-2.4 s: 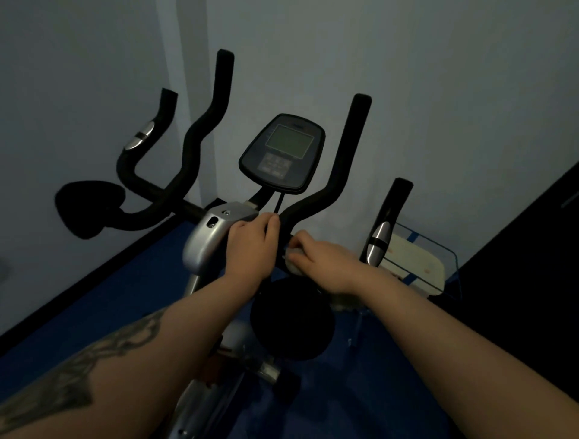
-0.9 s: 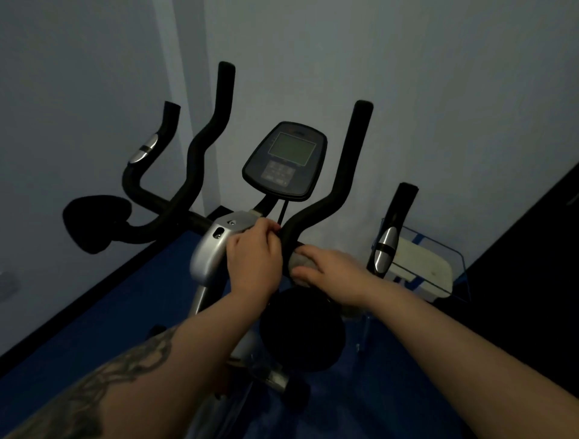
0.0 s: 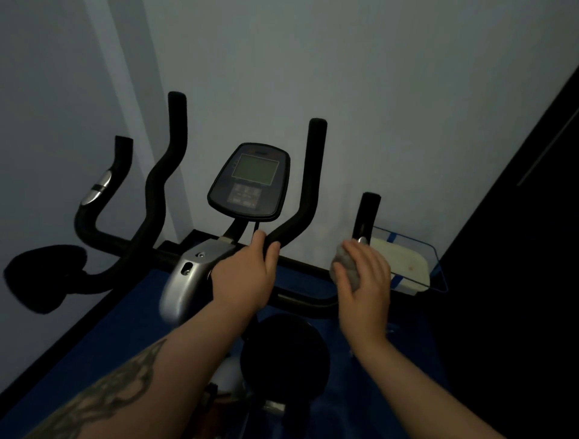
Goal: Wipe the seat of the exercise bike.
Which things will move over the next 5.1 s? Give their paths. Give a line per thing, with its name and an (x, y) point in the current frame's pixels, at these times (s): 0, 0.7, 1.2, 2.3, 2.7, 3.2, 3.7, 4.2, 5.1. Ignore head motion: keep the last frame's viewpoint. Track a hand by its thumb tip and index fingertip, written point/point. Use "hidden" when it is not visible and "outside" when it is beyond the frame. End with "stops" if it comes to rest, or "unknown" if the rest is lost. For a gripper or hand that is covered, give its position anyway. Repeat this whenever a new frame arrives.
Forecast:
grey cleaning cloth: (346, 267) (371, 240) (357, 283) (363, 229) (365, 227) (363, 243) (357, 257) (351, 266) (347, 262)
right hand: (338, 265)/(344, 243) (376, 218)/(372, 222) (372, 228)/(366, 228) (369, 205)/(388, 190) (369, 193)/(370, 192) (369, 201)/(363, 209) (374, 207)/(358, 217) (366, 220)/(361, 234) (345, 237)/(368, 235)

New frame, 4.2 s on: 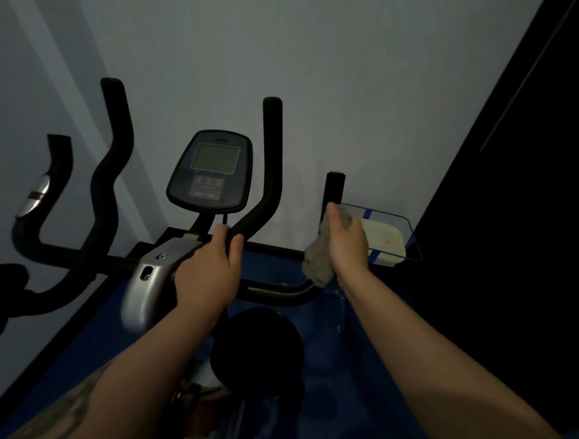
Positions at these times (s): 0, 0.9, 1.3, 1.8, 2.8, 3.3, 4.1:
grey cleaning cloth: (322, 249) (318, 245) (300, 274) (270, 296) (251, 286) (298, 290) (333, 185)
right hand: (332, 201)/(330, 216) (313, 221)/(336, 216) (289, 242)/(290, 232) (247, 267)/(248, 257) (242, 296)/(238, 275) (292, 288)/(282, 266) (334, 178)/(354, 151)

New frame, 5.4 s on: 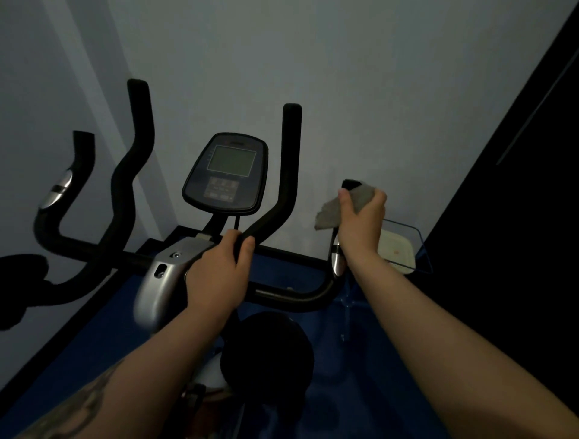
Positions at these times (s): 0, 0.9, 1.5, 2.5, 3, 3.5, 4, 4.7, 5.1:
grey cleaning cloth: (342, 206) (342, 217) (341, 227) (341, 210) (343, 215) (342, 226) (338, 250) (324, 283) (271, 290)
left hand: (249, 236)/(244, 238) (249, 237)/(245, 241) (249, 237)/(245, 241) (250, 238)/(245, 239) (249, 237)/(245, 239) (249, 238)/(245, 241) (249, 237)/(244, 240) (234, 250)/(233, 239) (219, 258)/(232, 252)
right hand: (343, 188)/(361, 188) (329, 208)/(359, 203) (328, 215)/(358, 209) (329, 199)/(361, 195) (330, 203)/(359, 200) (328, 218)/(359, 211) (322, 242)/(357, 229) (322, 304)/(315, 265) (270, 300)/(270, 280)

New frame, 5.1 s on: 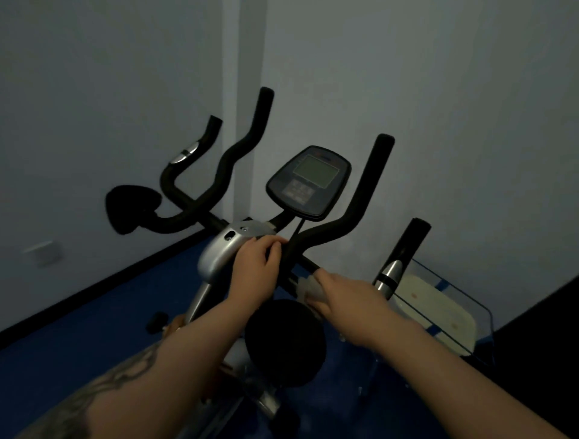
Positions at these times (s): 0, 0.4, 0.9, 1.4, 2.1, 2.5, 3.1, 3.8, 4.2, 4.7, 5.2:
grey cleaning cloth: (309, 290) (297, 283) (303, 286) (305, 288) (303, 275) (303, 278) (314, 295) (362, 284) (393, 275) (392, 267) (382, 285)
left hand: (277, 244)/(289, 244) (274, 243)/(286, 243) (276, 242)/(287, 242) (276, 244)/(287, 244) (277, 244)/(287, 242) (276, 244)/(286, 241) (308, 247)/(306, 225) (315, 236)/(301, 244) stops
right hand: (305, 297)/(311, 281) (292, 286)/(300, 276) (298, 296)/(307, 279) (296, 301)/(308, 285) (291, 273)/(300, 278) (290, 277)/(302, 275) (307, 301)/(314, 282) (349, 301)/(375, 267) (376, 277)/(412, 266) (381, 260)/(416, 263) (365, 278)/(406, 282)

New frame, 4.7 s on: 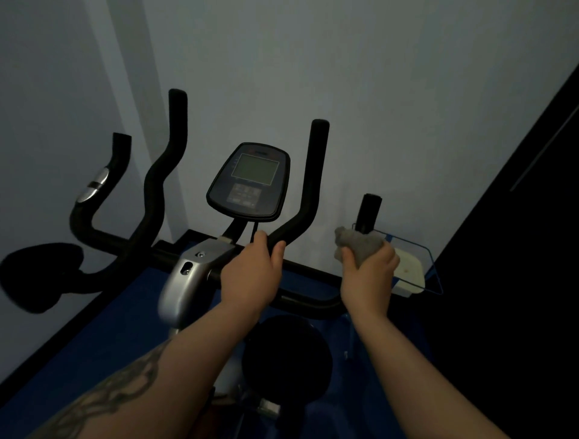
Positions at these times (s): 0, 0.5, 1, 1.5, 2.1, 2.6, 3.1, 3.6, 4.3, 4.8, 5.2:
grey cleaning cloth: (358, 245) (354, 266) (354, 258) (354, 257) (336, 293) (288, 282) (278, 290) (285, 293) (340, 280) (352, 237) (359, 218)
left hand: (280, 240)/(266, 250) (280, 240)/(266, 251) (281, 240)/(267, 250) (281, 240)/(267, 250) (281, 240)/(272, 250) (272, 244)/(269, 238) (266, 242)/(268, 239) (266, 242)/(268, 239) (269, 241)/(262, 211) (281, 220)/(273, 238) (281, 221)/(276, 246)
right hand: (347, 243)/(377, 235) (338, 265)/(373, 255) (340, 255)/(374, 249) (339, 255)/(371, 239) (314, 308)/(323, 280) (276, 295)/(283, 284) (266, 291)/(269, 291) (282, 304)/(283, 292) (350, 267)/(359, 236) (358, 216)/(377, 212) (360, 197)/(385, 189)

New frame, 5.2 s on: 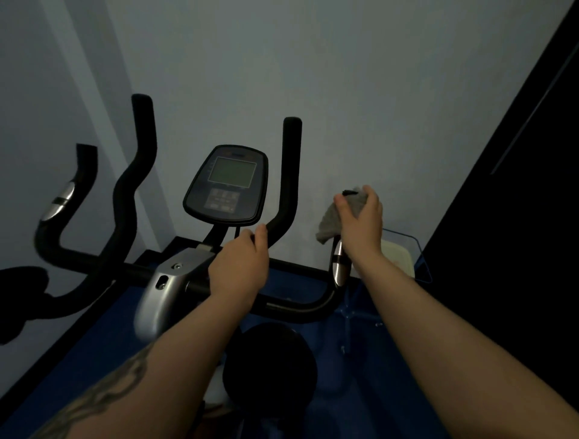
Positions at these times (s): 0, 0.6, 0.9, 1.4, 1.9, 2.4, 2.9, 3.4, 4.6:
grey cleaning cloth: (339, 215) (339, 223) (337, 226) (334, 232) (335, 224) (330, 229) (331, 235) (328, 253) (330, 245)
left hand: (259, 225)/(256, 251) (259, 224)/(258, 250) (259, 223)/(258, 251) (259, 222)/(259, 250) (259, 226)/(257, 251) (259, 223)/(258, 252) (259, 224)/(258, 250) (258, 241)/(257, 250) (256, 246)/(253, 252)
right hand: (338, 194)/(363, 184) (337, 205)/(358, 201) (338, 205)/(351, 206) (338, 206)/(351, 211) (339, 199)/(352, 203) (334, 197)/(352, 201) (335, 207)/(354, 207) (329, 232)/(353, 224) (332, 220)/(350, 223)

